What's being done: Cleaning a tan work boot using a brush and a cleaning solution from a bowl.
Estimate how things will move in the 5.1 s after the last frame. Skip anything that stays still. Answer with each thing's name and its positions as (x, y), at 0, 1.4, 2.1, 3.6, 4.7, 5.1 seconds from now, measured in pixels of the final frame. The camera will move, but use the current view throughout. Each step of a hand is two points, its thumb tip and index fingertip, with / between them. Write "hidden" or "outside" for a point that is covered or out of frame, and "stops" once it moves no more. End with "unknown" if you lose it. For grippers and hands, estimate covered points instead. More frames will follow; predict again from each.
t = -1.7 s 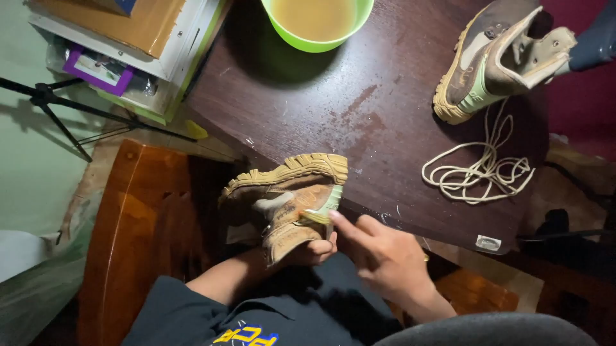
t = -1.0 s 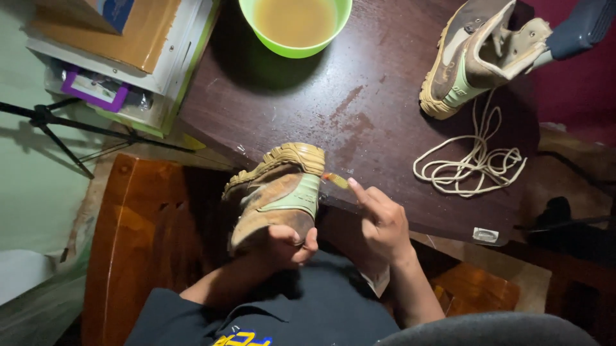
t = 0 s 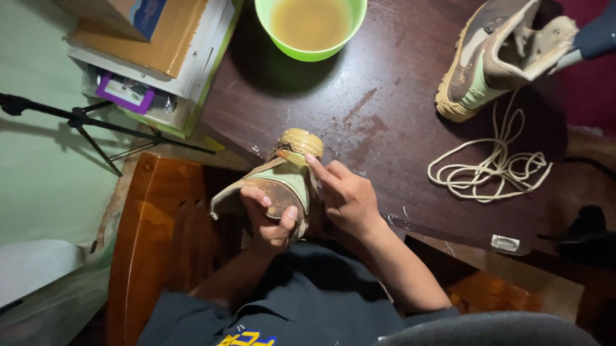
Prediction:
tan work boot: (277, 183) (281, 186) (287, 190) (287, 198) (290, 200) (290, 194)
yellow toothbrush with orange tip: (302, 161) (317, 172) (340, 175) (319, 203) (324, 207) (337, 184)
left hand: (294, 209)/(266, 204) (303, 223)/(284, 219) (303, 235)/(315, 232) (317, 234)/(312, 223) (306, 232)/(297, 237) (300, 241)/(291, 244)
right hand: (328, 188)/(310, 162) (342, 198)/(323, 168) (364, 209)/(347, 172) (349, 250)/(328, 198) (352, 234)/(333, 200) (362, 213)/(344, 182)

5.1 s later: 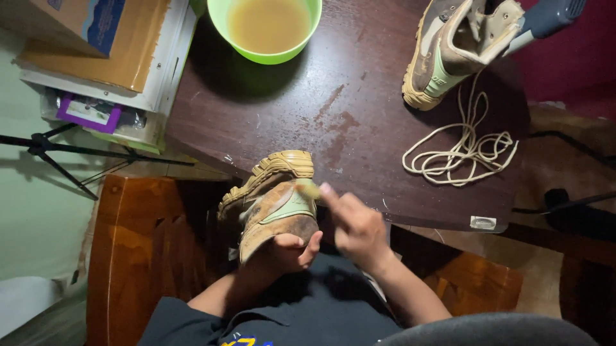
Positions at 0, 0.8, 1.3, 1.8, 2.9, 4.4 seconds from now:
tan work boot: (272, 202) (272, 201) (267, 197) (263, 197) (263, 204) (384, 205)
yellow toothbrush with orange tip: (316, 191) (319, 185) (299, 178) (307, 177) (398, 201) (456, 314)
left hand: (288, 248)/(279, 252) (279, 248)/(271, 249) (290, 234)/(281, 232) (288, 236)/(276, 232) (276, 241)/(243, 220) (361, 259)/(355, 203)
right hand: (343, 217)/(322, 188) (347, 214)/(324, 184) (330, 201)/(308, 177) (339, 202)/(316, 176) (376, 216)/(379, 219) (472, 323)/(467, 290)

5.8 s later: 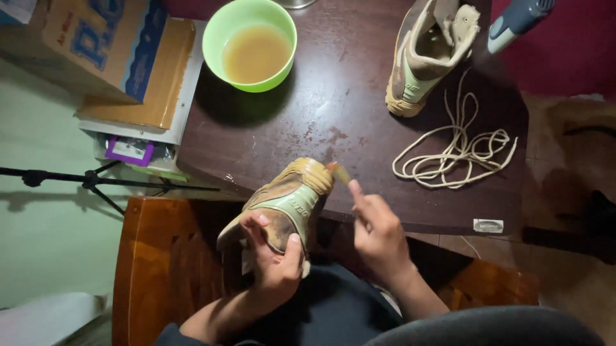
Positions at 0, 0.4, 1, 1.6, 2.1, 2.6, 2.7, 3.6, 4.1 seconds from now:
tan work boot: (282, 206) (275, 206) (276, 206) (271, 215) (279, 215) (284, 218) (291, 225) (305, 237) (315, 233)
yellow toothbrush with orange tip: (346, 178) (344, 173) (332, 184) (342, 185) (368, 189) (374, 200) (381, 200) (338, 224) (338, 240)
left hand: (291, 239)/(267, 227) (261, 231)/(282, 231) (279, 239)/(245, 229) (282, 256)/(257, 247) (292, 257)/(259, 251) (297, 264)/(304, 260) (323, 275)/(327, 269) (340, 242)/(332, 241) (327, 241)/(324, 238)
right hand: (362, 219)/(353, 186) (351, 207)/(350, 181) (358, 218)/(343, 186) (370, 225)/(348, 189) (382, 220)/(376, 191) (381, 223)/(381, 195) (387, 229)/(387, 198) (387, 238)/(346, 214) (385, 258)/(343, 237)

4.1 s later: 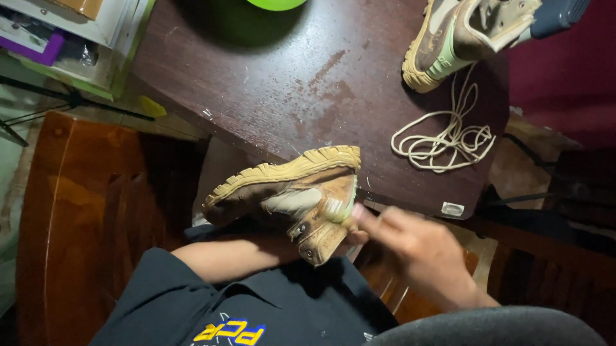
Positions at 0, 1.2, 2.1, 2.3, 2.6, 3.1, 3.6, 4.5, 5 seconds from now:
tan work boot: (296, 196) (296, 196) (291, 196) (284, 186) (270, 155) (263, 155) (268, 161) (280, 174) (290, 178)
yellow toothbrush with orange tip: (346, 214) (351, 182) (412, 168) (392, 142) (321, 147) (288, 188) (279, 188) (303, 168) (283, 164)
left hand: (308, 207)/(306, 203) (297, 205)/(306, 202) (304, 234)/(326, 241) (291, 215)/(230, 191) (244, 114)/(215, 88) (221, 98)/(205, 74) (219, 116)/(204, 95) (264, 174)/(231, 104) (284, 191)/(249, 123)
right hand: (392, 239)/(356, 213) (388, 204)/(366, 192) (448, 211)/(422, 172) (415, 188)/(400, 143) (347, 186)/(335, 157) (333, 210)/(308, 184) (322, 220)/(296, 187) (348, 205)/(327, 176) (334, 204)/(306, 161)

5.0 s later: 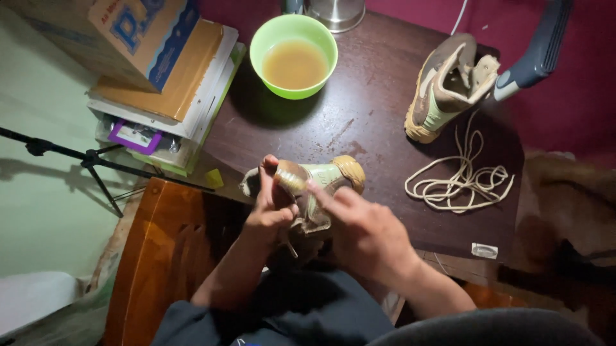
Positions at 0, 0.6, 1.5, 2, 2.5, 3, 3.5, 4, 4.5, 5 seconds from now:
tan work boot: (308, 197) (309, 201) (306, 188) (297, 196) (291, 188) (288, 185) (283, 183) stops
yellow toothbrush with orange tip: (301, 185) (328, 165) (353, 157) (354, 199) (336, 205) (322, 207) (322, 147) (321, 153) (327, 167) (310, 181)
left hand: (304, 206)/(279, 159) (313, 224)/(287, 184) (289, 197)/(262, 161) (272, 180)/(257, 155) (258, 165)/(259, 146) (258, 150)/(259, 144) (257, 141)/(253, 151) (266, 127)/(261, 141) (262, 132)/(261, 146) (263, 135)/(263, 147)
right hand: (341, 214)/(318, 182) (354, 217)/(331, 180) (378, 206)/(359, 165) (372, 234)/(359, 202) (365, 243)/(342, 205) (353, 232)/(331, 208) (354, 176)/(330, 155) (354, 179)/(330, 159) (360, 188)/(334, 169) (352, 198)/(322, 173)

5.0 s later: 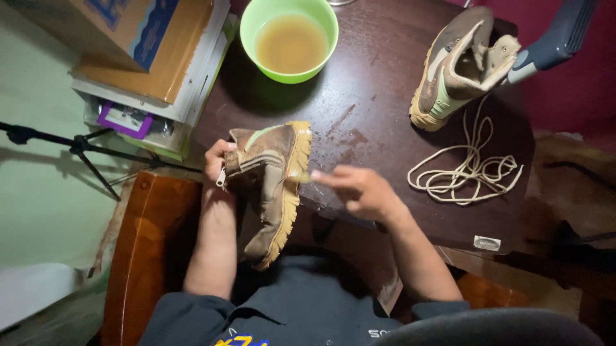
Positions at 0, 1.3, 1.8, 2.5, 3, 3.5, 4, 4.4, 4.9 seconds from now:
tan work boot: (272, 183) (313, 186) (304, 201) (304, 206) (305, 209) (303, 204) (306, 206) (304, 206) (301, 206)
yellow toothbrush with orange tip: (306, 178) (435, 178) (354, 207) (366, 180) (361, 182) (344, 186) (340, 208) (365, 209) (387, 201)
left hand: (253, 132)/(253, 144) (304, 247)/(291, 232) (344, 264)/(323, 263) (346, 266)/(330, 266) (339, 247)/(343, 262) (331, 225)/(346, 240) (323, 228)/(342, 225) (329, 235)/(347, 236) (338, 242)/(353, 246)
right hand: (350, 195)/(318, 170) (444, 212)/(445, 178) (406, 253)/(368, 204) (391, 228)/(370, 187) (392, 227)/(368, 185) (365, 238)/(348, 190) (353, 253)/(347, 209) (381, 256)/(370, 215) (403, 236)/(391, 212)

